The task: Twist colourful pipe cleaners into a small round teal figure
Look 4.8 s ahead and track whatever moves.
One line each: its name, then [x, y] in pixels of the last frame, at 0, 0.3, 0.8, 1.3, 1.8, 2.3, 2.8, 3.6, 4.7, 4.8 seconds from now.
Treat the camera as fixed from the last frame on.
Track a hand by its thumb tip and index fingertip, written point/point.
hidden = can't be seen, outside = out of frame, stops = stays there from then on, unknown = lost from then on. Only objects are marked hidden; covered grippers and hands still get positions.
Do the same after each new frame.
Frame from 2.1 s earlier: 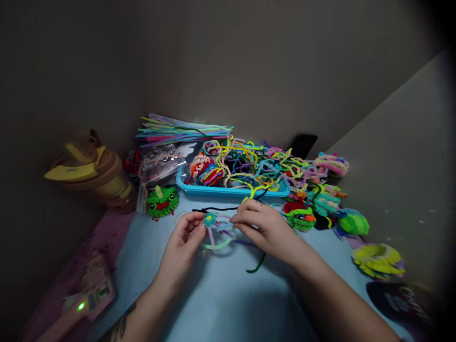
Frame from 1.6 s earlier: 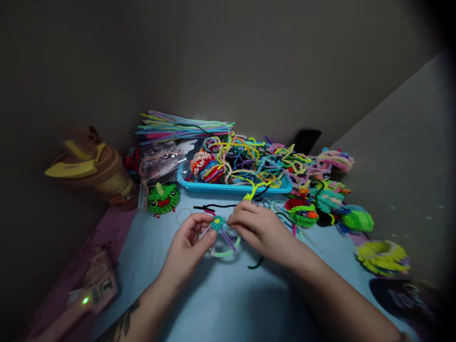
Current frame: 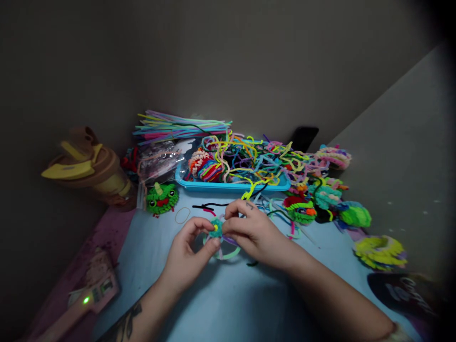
round teal pipe cleaner figure with spoked ring: [217, 229] [215, 227] [212, 227] [212, 223] [212, 223] [212, 223] [212, 223] [212, 216] [205, 216] [200, 212]
light blue pipe cleaner: [269, 203] [266, 203] [265, 202] hidden hidden hidden hidden hidden [223, 216] [230, 205]
left hand: [220, 239]/[213, 232] [219, 236]/[211, 229] [219, 235]/[209, 229] [212, 229]/[208, 225] [209, 234]/[211, 231] [210, 231]/[211, 229] [210, 231]/[212, 230] [211, 229]/[206, 210] [207, 223]/[201, 208] [203, 220]/[195, 204]
right hand: [229, 229]/[224, 238] [229, 229]/[222, 234] [225, 230]/[220, 235] [220, 236]/[218, 229] [222, 232]/[220, 231] [222, 226]/[220, 232] [223, 225]/[221, 232] [222, 222]/[218, 227] [231, 215]/[225, 217] [245, 206]/[240, 207]

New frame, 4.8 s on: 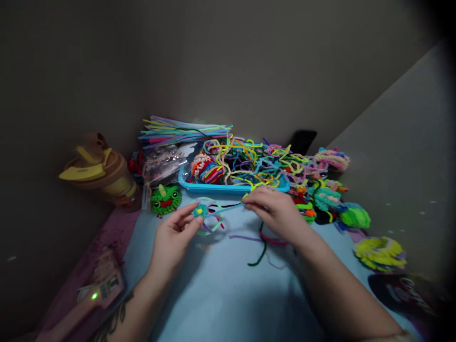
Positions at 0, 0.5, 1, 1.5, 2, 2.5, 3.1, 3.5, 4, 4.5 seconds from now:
round teal pipe cleaner figure with spoked ring: [202, 212] [205, 215] [211, 220] [212, 221] [212, 221] [191, 208] [203, 214] [210, 220] stops
light blue pipe cleaner: [232, 205] [231, 200] [244, 215] [245, 216] [243, 214] [210, 231] [201, 253] [224, 262] [243, 258] [244, 238]
left hand: [205, 219]/[198, 205] [207, 221]/[201, 207] [212, 228]/[209, 213] [210, 231]/[210, 218] [210, 231]/[209, 217] [192, 216]/[183, 205] [206, 221]/[198, 209] [214, 228]/[205, 218] stops
right hand: [246, 206]/[240, 207] [241, 205]/[240, 207] [220, 224]/[222, 220] [216, 238]/[223, 218] [215, 235]/[224, 216] [214, 252]/[217, 236] [224, 220]/[220, 220] stops

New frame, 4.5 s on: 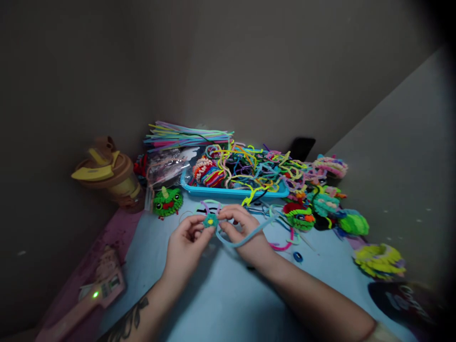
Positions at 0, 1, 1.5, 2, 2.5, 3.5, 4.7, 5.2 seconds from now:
round teal pipe cleaner figure with spoked ring: [211, 220] [210, 222] [213, 224] [212, 223] [235, 255] [224, 290] [219, 286] [217, 299]
light blue pipe cleaner: [244, 240] [221, 192] [218, 201] [217, 204] [242, 235] [230, 278] [231, 272] [239, 272]
left hand: [213, 228]/[206, 220] [215, 227]/[206, 221] [213, 228]/[210, 222] [214, 227]/[208, 219] [236, 262]/[228, 244] [224, 313]/[209, 272] [231, 314]/[213, 272] [226, 321]/[210, 278]
right hand: [222, 224]/[217, 221] [223, 223]/[222, 214] [217, 227]/[220, 229] [218, 224]/[221, 228] [237, 250]/[242, 252] [234, 287]/[235, 288] [234, 279]/[232, 277] [254, 271]/[244, 265]

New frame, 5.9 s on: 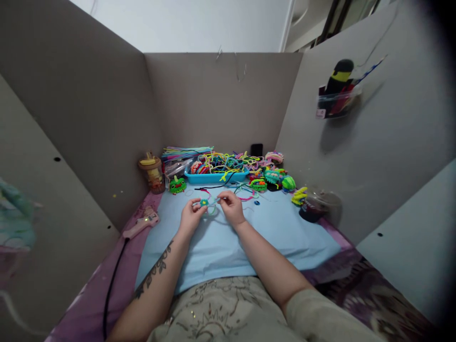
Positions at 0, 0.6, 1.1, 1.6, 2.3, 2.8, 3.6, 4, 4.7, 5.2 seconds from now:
round teal pipe cleaner figure with spoked ring: [204, 203] [208, 205] [209, 204] [205, 203] [207, 203] [188, 197] [206, 203] [207, 205] [209, 206] [193, 199]
light blue pipe cleaner: [215, 198] [217, 197] [220, 194] [215, 200] [217, 199] [198, 211] [215, 221] [214, 228] [212, 214] [201, 213]
left hand: [208, 207]/[201, 201] [210, 209]/[205, 201] [210, 208]/[205, 201] [207, 207]/[202, 200] [208, 207]/[203, 202] [192, 199]/[184, 198] [208, 206]/[203, 203] [209, 207]/[204, 204] [210, 209]/[205, 204] [195, 200]/[190, 199]
right hand: [221, 200]/[218, 199] [217, 199]/[217, 199] [220, 196]/[221, 196] [209, 209]/[211, 198] [211, 208]/[213, 196] [205, 222]/[204, 215] [212, 203]/[211, 203] [212, 205]/[211, 205] [211, 205]/[212, 208] [206, 213]/[207, 207]

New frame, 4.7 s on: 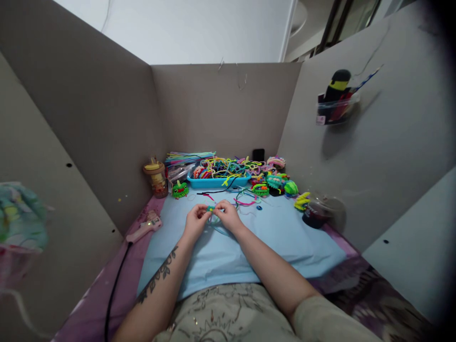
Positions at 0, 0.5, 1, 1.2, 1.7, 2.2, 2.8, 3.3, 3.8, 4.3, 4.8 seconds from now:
round teal pipe cleaner figure with spoked ring: [212, 210] [196, 203] [197, 204] [198, 203] [210, 207] [211, 209] [212, 212] [213, 206] [209, 207] stops
light blue pipe cleaner: [214, 219] [204, 218] [206, 217] [203, 189] [218, 200] [216, 198] [216, 205] [219, 201] [215, 201] stops
left hand: [213, 213]/[208, 209] [198, 204]/[193, 203] [200, 205]/[192, 204] [201, 205]/[196, 204] [211, 211]/[207, 206] [212, 213]/[209, 208] [213, 215]/[211, 210] [213, 213]/[210, 202] [210, 211]/[206, 203] stops
right hand: [214, 210]/[215, 212] [209, 218]/[210, 211] [212, 213]/[210, 215] [221, 200]/[220, 190] [212, 211]/[214, 208] [214, 210]/[217, 209] [215, 208]/[217, 211] [217, 203]/[218, 208] [213, 204]/[217, 210] [212, 201]/[216, 207] [210, 204]/[214, 210]

